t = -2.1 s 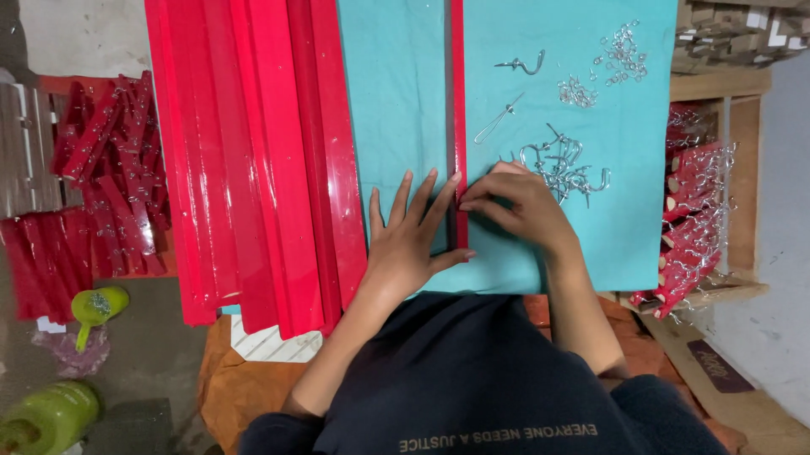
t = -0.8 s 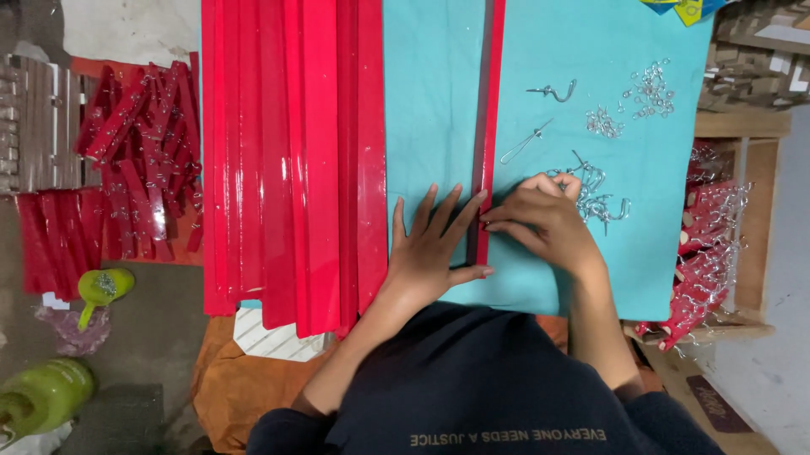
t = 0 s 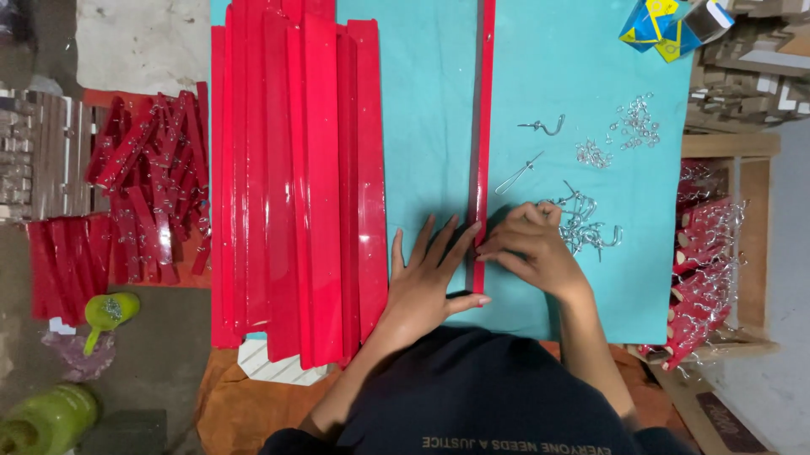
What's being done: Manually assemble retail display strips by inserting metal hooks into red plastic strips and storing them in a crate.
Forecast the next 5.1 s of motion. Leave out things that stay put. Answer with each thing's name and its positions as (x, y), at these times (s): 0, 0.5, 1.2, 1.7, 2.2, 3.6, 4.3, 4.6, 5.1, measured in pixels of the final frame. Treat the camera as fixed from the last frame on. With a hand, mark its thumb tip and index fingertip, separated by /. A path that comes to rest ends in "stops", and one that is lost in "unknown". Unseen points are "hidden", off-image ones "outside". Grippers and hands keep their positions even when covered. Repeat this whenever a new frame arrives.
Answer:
red plastic strip: (482, 145) (482, 146) (482, 146) (481, 146) (483, 147) (470, 158) (465, 167) stops
small metal screw eye: (478, 255) (478, 250) (479, 257) (479, 253) (477, 253) (444, 248) stops
metal hook: hidden hidden hidden hidden hidden (654, 214) (495, 272) (487, 268) (484, 274)
left hand: (488, 301)/(476, 225) (486, 302)/(474, 226) (488, 302)/(476, 226) (487, 301)/(473, 225) (486, 304)/(475, 226) (481, 298)/(471, 230) (474, 286)/(486, 279) (452, 282)/(456, 251) (452, 298)/(459, 265)
right hand: (482, 255)/(483, 254) (498, 257)/(485, 253) (482, 258)/(479, 256) (480, 257)/(479, 251) (471, 257)/(485, 265) (653, 211)/(662, 215) (493, 259)/(495, 277) (487, 257)/(494, 278) (487, 260)/(491, 286)

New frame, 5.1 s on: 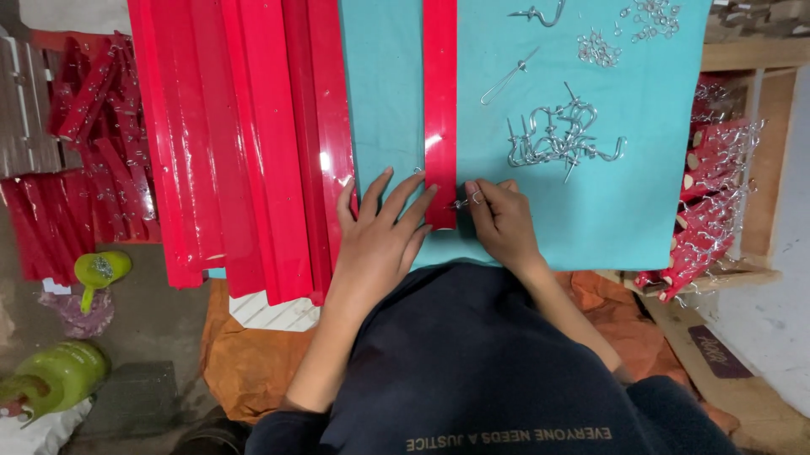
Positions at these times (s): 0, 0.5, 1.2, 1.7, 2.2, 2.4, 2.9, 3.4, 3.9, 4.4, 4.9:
red plastic strip: (440, 73) (441, 71) (443, 64) (439, 46) (434, 51) (435, 56) (436, 44) (435, 48) (433, 39) (438, 43) (443, 44)
metal hook: (466, 200) (466, 205) hidden hidden hidden (448, 213) stops
metal hook: hidden hidden hidden (531, 149) (473, 158) (441, 184) (453, 153) (463, 127) (455, 130) (448, 132) (440, 134)
left hand: (429, 226)/(435, 188) (428, 222)/(435, 181) (465, 231)/(477, 180) (463, 231)/(481, 185) (452, 197)/(447, 138) (441, 182)/(446, 172) (462, 195)/(458, 180) (437, 192)/(428, 146) (451, 194)/(447, 130) (465, 195)/(456, 127) (449, 189)/(451, 134)
right hand: (469, 185)/(474, 214) (471, 188)/(477, 221) (447, 225)/(462, 226) (516, 165)/(531, 150) (482, 188)/(480, 177) (459, 193)/(454, 179) (456, 165)/(449, 193) (473, 102)/(482, 146) (442, 126)/(455, 147) (445, 160)/(449, 145) (574, 99)/(579, 89)

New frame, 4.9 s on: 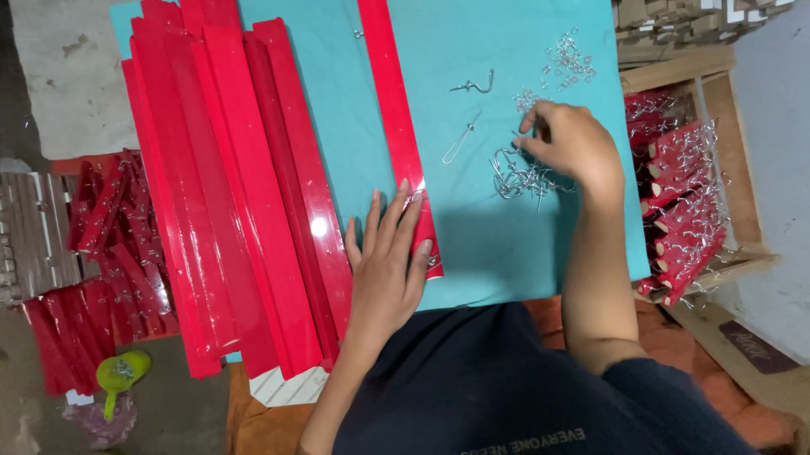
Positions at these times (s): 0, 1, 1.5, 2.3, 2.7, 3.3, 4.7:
metal hook: hidden (510, 157) (430, 217) (413, 115) (418, 114) (409, 118) (395, 123)
left hand: (429, 244)/(420, 198) (435, 236)/(428, 194) (452, 244)/(438, 224) (437, 225)/(418, 180) stops
right hand: (525, 144)/(528, 135) (514, 168)/(524, 138) (419, 205)/(434, 205) (419, 85)/(438, 112) (423, 87)/(440, 117) (411, 94)/(428, 118) (397, 108)/(407, 137)

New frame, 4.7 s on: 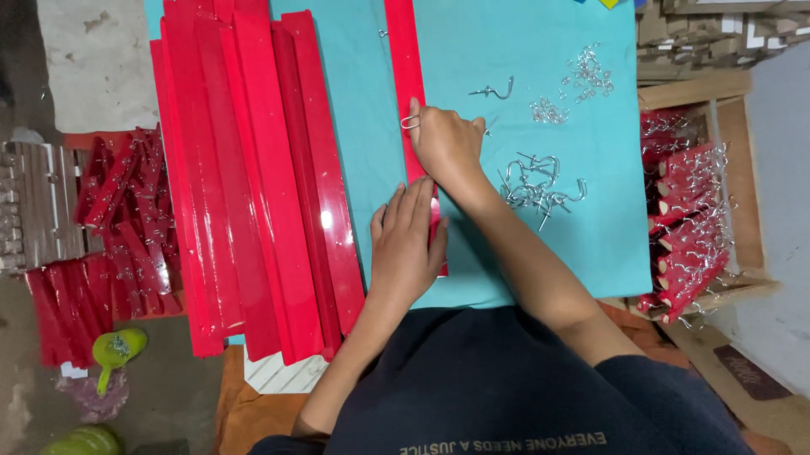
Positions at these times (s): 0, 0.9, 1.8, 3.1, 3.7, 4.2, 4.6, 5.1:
red plastic strip: (413, 128) (422, 147) stops
metal hook: (410, 123) (428, 148) stops
metal hook: hidden (540, 153) (521, 129) (427, 61) (430, 64) (417, 68) (416, 72) (415, 76)
left hand: (445, 223)/(429, 180) (439, 232)/(450, 209) (454, 200)/(441, 145) (408, 64)/(424, 77) (411, 111)/(403, 66) (406, 63)/(406, 15) (402, 106)/(426, 44) (379, 89)/(395, 24)
right hand: (413, 108)/(420, 138) (547, 148)/(558, 149) (539, 127)/(528, 124) (439, 34)/(449, 80) (434, 45)/(447, 80) (416, 58)/(423, 93) (431, 93)/(450, 101) (528, 165)/(528, 164)

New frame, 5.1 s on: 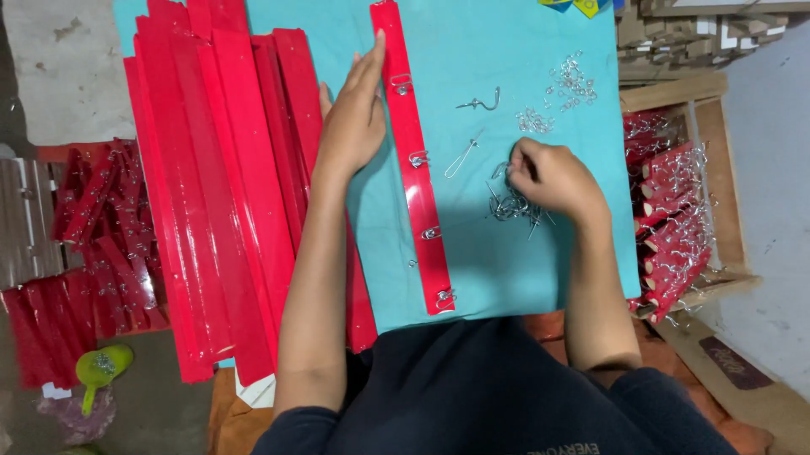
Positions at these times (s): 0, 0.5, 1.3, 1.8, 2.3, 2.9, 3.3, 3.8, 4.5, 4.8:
red plastic strip: (411, 158) (417, 164) (417, 165) (416, 163) (417, 166) (422, 156) (423, 160) (413, 138) (409, 140) (406, 133)
metal hook: (445, 296) (445, 296) (445, 296) (445, 296) (445, 296) (448, 309) (450, 315) (447, 291) (446, 291) (448, 284)
metal hook: (430, 233) (430, 233) (430, 233) (430, 233) (430, 233) (438, 245) (439, 250) (436, 228) stops
metal hook: (418, 159) (418, 159) (418, 159) (418, 159) (418, 159) (430, 168) (432, 175) (424, 150) (417, 145) (414, 143)
metal hook: (401, 85) (401, 85) (401, 85) (401, 85) (401, 85) (417, 82) (419, 86) (407, 56) (401, 60) (396, 56)
metal hook: (510, 171) (417, 12) (405, 12) (399, 13) (393, 15) outside outside hidden hidden hidden
left hand: (366, 102)/(380, 37) (366, 85)/(385, 27) (361, 86)/(382, 29) (365, 68)/outside (375, 35)/outside (424, 52)/(410, 32) (426, 60)/(414, 34) (410, 23)/(398, 2) (405, 31)/(398, 16) (398, 24)/(388, 19)
right hand: (518, 173)/(518, 172) outside/(434, 22) outside/(427, 9) (393, 2)/(392, 12) (397, 2)/(417, 21) outside outside (412, 127)/(436, 136) (398, 149)/(415, 136) (406, 206)/(417, 183)

